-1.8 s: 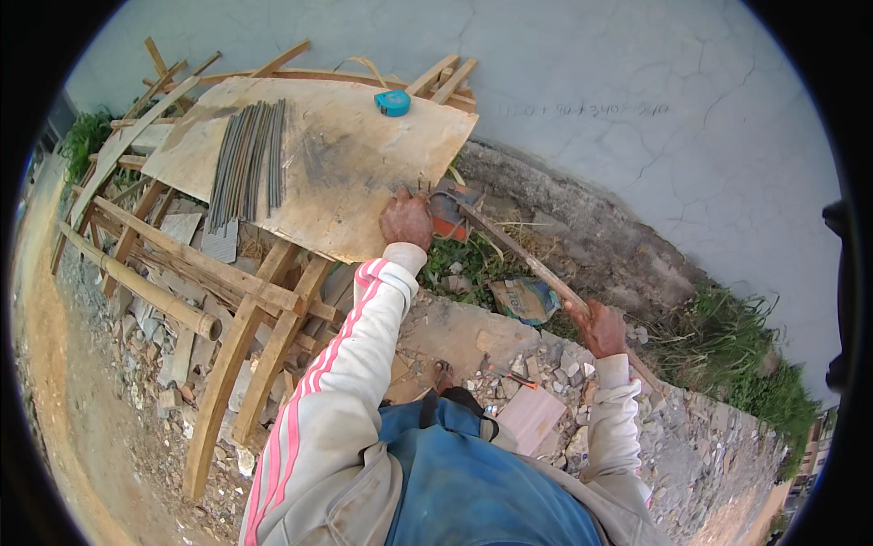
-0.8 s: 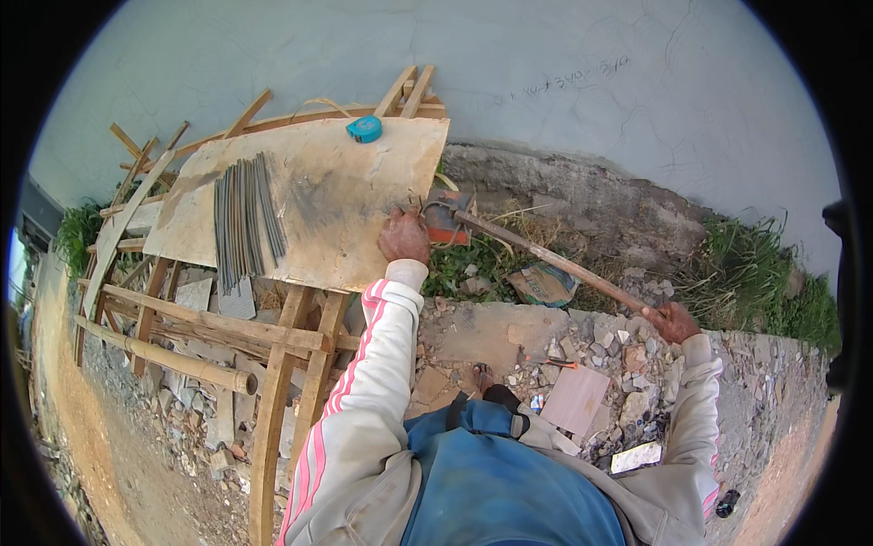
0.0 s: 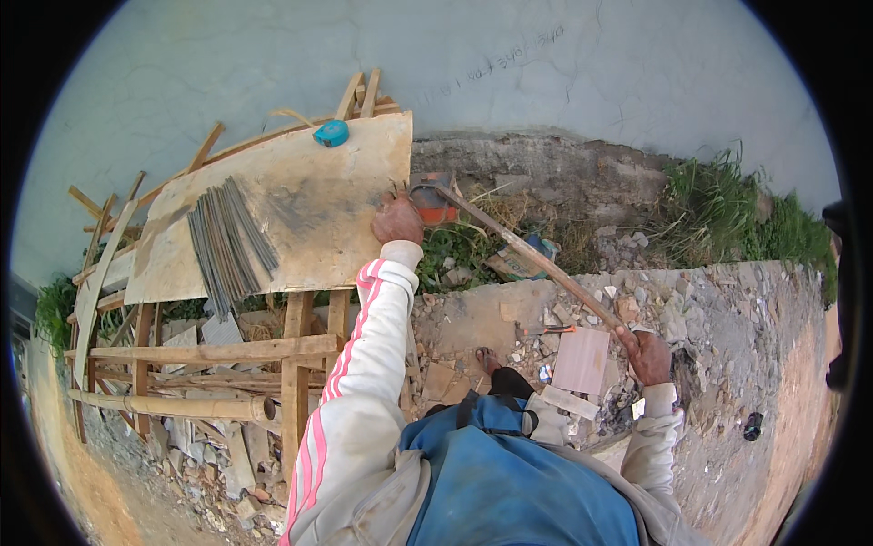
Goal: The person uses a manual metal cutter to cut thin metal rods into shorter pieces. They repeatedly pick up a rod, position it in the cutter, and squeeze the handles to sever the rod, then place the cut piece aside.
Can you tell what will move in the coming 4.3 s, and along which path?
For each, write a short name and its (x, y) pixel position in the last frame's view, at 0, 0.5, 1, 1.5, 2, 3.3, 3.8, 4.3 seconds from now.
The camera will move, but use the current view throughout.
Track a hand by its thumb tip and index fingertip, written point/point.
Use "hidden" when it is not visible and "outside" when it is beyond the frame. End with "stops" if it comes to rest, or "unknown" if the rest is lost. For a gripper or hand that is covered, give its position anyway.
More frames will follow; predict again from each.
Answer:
long rusty bending lever: (546, 266) (533, 297) (532, 283) (525, 304) (510, 275) (512, 191) (523, 195) (530, 194)
thin steel rod: (424, 186) (424, 182) (420, 185) (416, 185) (410, 193) (402, 198) (401, 201) (418, 202)
left hand: (407, 204)/(402, 199) (406, 199)/(402, 195) (404, 200)/(400, 196) (396, 199)/(390, 197) (392, 209)/(384, 207) (398, 227)/(390, 220) (384, 218)/(378, 213) (389, 216)/(381, 211)
right hand: (618, 330)/(634, 351) (581, 371)/(591, 395) (603, 367)/(607, 386) (579, 388)/(585, 397) (557, 343)/(568, 343) (560, 254)/(575, 261) (554, 239)/(562, 242) (561, 202)/(572, 200)

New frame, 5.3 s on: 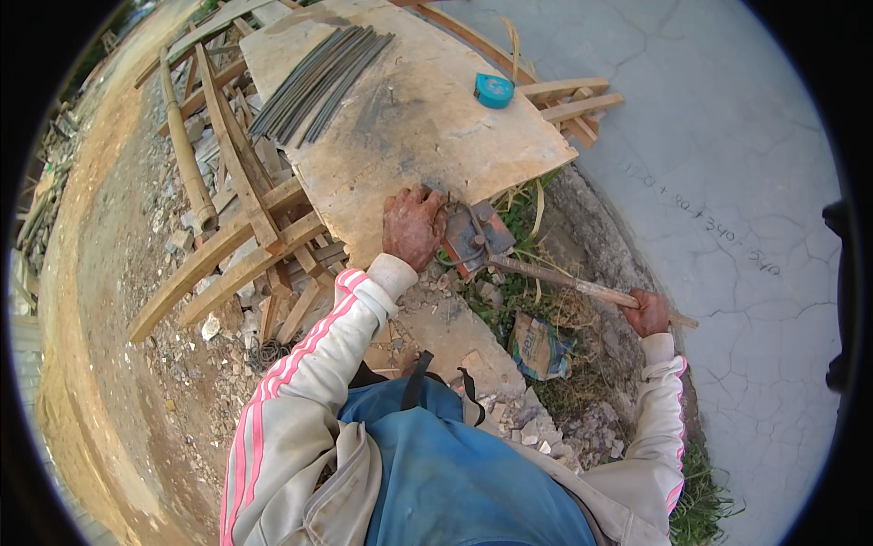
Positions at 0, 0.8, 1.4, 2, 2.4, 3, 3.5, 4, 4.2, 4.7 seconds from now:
long rusty bending lever: (589, 289) (588, 286) (591, 300) (582, 336) (524, 382) (508, 375) (485, 374) (479, 380) (479, 396) (450, 399)
thin steel rod: (477, 232) (478, 229) (481, 235) (489, 231) (491, 229) (496, 225) stops
left hand: (440, 212)/(442, 199) (441, 213)/(443, 200) (444, 214)/(443, 202) (452, 207)/(455, 194) (459, 208)/(461, 196) (465, 206)/(470, 199) (465, 210)/(470, 201) (466, 209)/(470, 199) (466, 209)/(470, 198) (473, 208)/(475, 201)
right hand: (620, 303)/(632, 306) (618, 300)/(631, 303) (619, 312)/(629, 322) (593, 369)/(598, 375) (512, 419)/(523, 433) (495, 429)/(499, 446) (462, 430)/(464, 449) (457, 435)/(461, 447) (447, 485)/(433, 499) (385, 481)/(375, 495)

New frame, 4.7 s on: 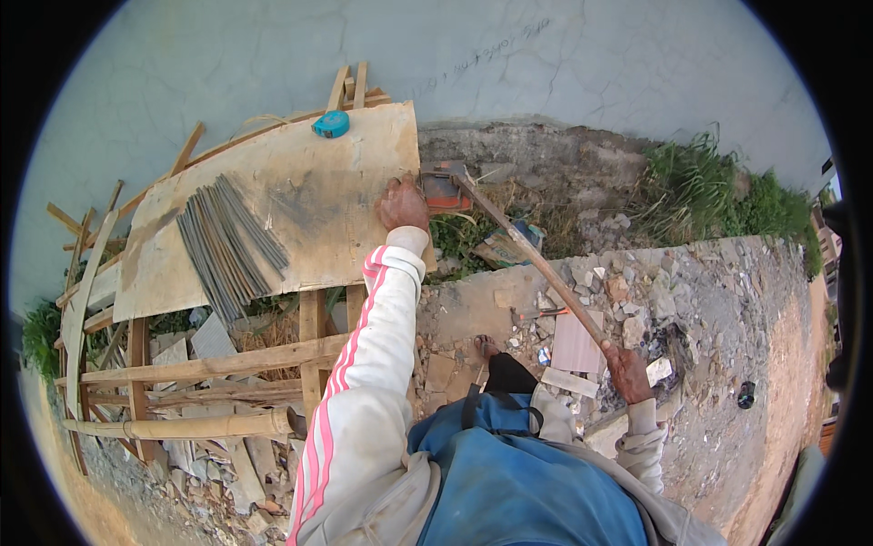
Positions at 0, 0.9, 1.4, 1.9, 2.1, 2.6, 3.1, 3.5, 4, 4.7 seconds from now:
long rusty bending lever: (548, 270) (555, 197) (523, 244) (559, 197) (544, 219) hidden hidden hidden hidden hidden
thin steel rod: (439, 175) (426, 181) (419, 186) (484, 207) (492, 287) (447, 442) hidden hidden hidden hidden
left hand: (412, 186)/(407, 183) (403, 190)/(400, 191) (402, 192)/(403, 194) (445, 195)/(443, 196) (485, 281)/(472, 284) (457, 442)/(451, 445) (467, 434)/(462, 438) (480, 420)/(476, 421) (474, 404)/(472, 409) (317, 244)/(301, 256)
right hand: (603, 344)/(610, 370) (587, 314)/(594, 326) (555, 289)/(563, 296) (548, 227)/(560, 236) (536, 230)/(550, 238) (543, 269)/(550, 268) (535, 275)/(542, 274) (532, 277)/(537, 275) (520, 267)/(523, 267) (525, 262)/(526, 264)

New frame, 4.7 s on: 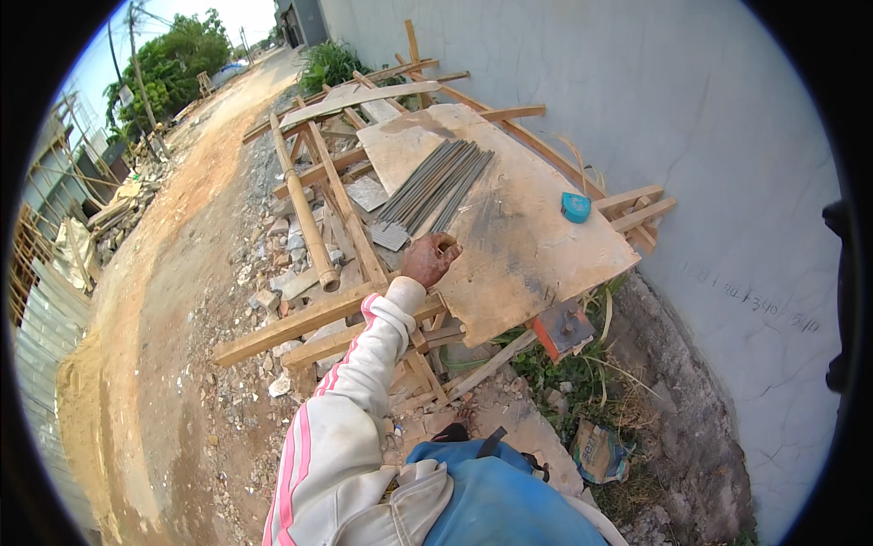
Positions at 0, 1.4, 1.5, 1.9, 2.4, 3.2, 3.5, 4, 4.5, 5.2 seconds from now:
long rusty bending lever: hidden (524, 462) (525, 468) (554, 469) (571, 498) (596, 463) (633, 424) (613, 397) (615, 395) (609, 404)
thin steel rod: hidden (470, 206) (476, 197) (509, 274) (553, 407) (569, 380) (593, 352) (575, 330) stops
left hand: (462, 251)/(452, 246) (444, 238)/(453, 238) (453, 247)/(462, 242) (521, 311)/(526, 312) (555, 453)/(557, 453) (553, 436)/(561, 426) (540, 323)/(544, 315) (537, 312)/(545, 288) (549, 311)/(556, 287) (554, 319)/(558, 285)
right hand: (566, 461)/(567, 464) (524, 495)/(527, 496) (514, 501)/(518, 501) (535, 471)/(530, 478) (560, 500)/(566, 500) (580, 467)/(579, 471) (620, 430)/(625, 432) (596, 399)/(600, 405) (600, 397)/(606, 403) (590, 401)/(590, 406)

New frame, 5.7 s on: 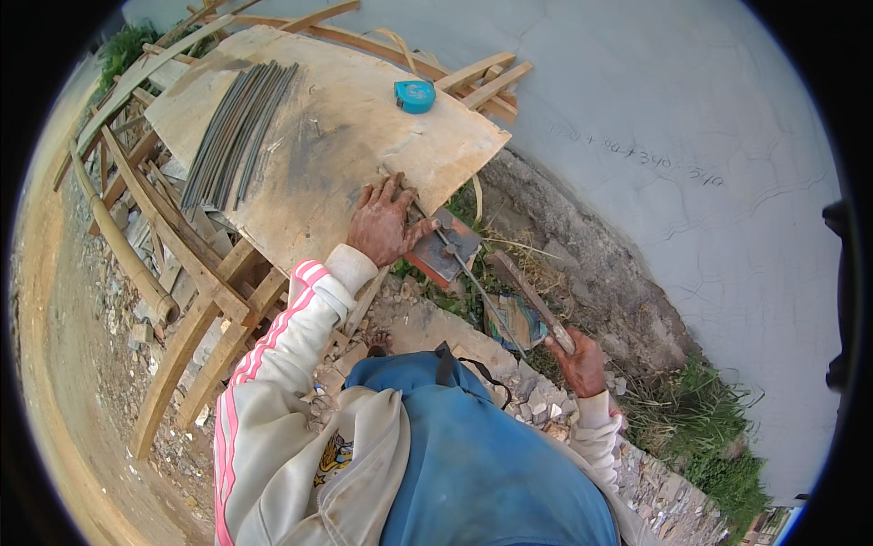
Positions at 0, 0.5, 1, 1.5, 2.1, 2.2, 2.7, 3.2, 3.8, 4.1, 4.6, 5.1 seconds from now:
long rusty bending lever: (557, 332) (550, 269) (551, 257) (553, 261) (548, 291) (540, 304) (525, 336) (529, 331) (511, 337) (513, 339) (527, 348) (492, 386)
thin steel rod: (467, 270) (471, 274) (471, 272) (470, 275) (463, 276) (459, 275) (460, 266) (459, 256) (449, 253) (453, 257) stops
left hand: (433, 224)/(410, 188) (430, 218)/(407, 185) (429, 219)/(407, 184) (427, 218)/(406, 186) (428, 216)/(409, 184) (430, 214)/(410, 181) (440, 213)/(419, 177) (438, 215)/(419, 177) (424, 216)/(407, 174) (438, 332)/(411, 313) (427, 349)/(412, 337) (398, 329)/(376, 314)
right hand: (546, 338)/(559, 330) (540, 276)/(551, 273) (553, 263)/(556, 257) (591, 279)/(606, 275) (624, 340)/(629, 341) (615, 372)/(619, 372) (548, 438)/(557, 440) (567, 426)/(585, 432) (550, 435)/(564, 435) (555, 436)/(569, 436) (539, 457)/(557, 457) (487, 472)/(501, 480)

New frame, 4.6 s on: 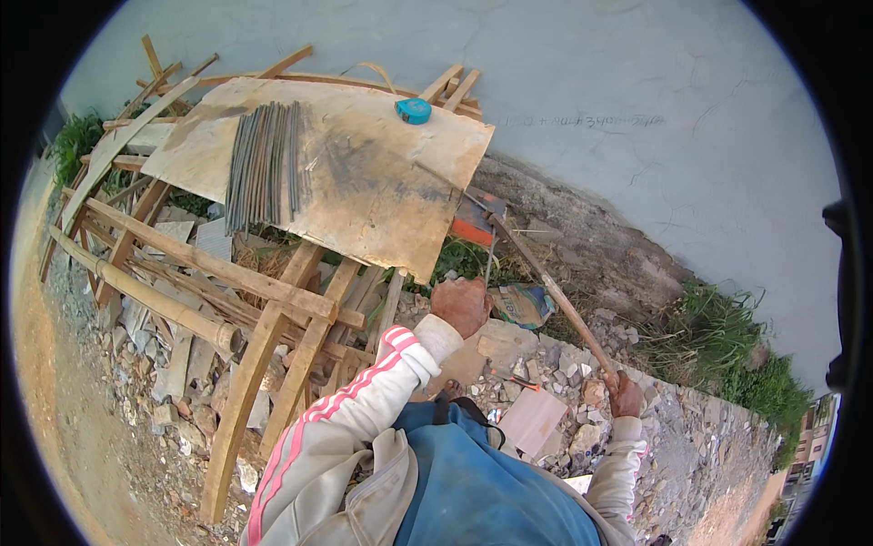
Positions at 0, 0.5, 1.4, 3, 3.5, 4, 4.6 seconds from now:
long rusty bending lever: (557, 292) (544, 325) (534, 325) (582, 287) (598, 248) (542, 186) (503, 187)
thin steel rod: (494, 221) (490, 223) (492, 218) (492, 218) (546, 147) (497, 191) (466, 203)
left hand: (491, 299)/(473, 296) (463, 290)/(440, 285) (452, 273)/(438, 262) (458, 256)/(450, 249) (493, 191)/(482, 188) (461, 233)/(451, 245) (428, 261)/(415, 260)
right hand: (603, 375)/(616, 374) (569, 399)/(581, 409) (549, 423)/(558, 438) (537, 369)/(535, 380) (559, 301)/(560, 311) (542, 259)/(537, 260) (519, 248)/(519, 252)

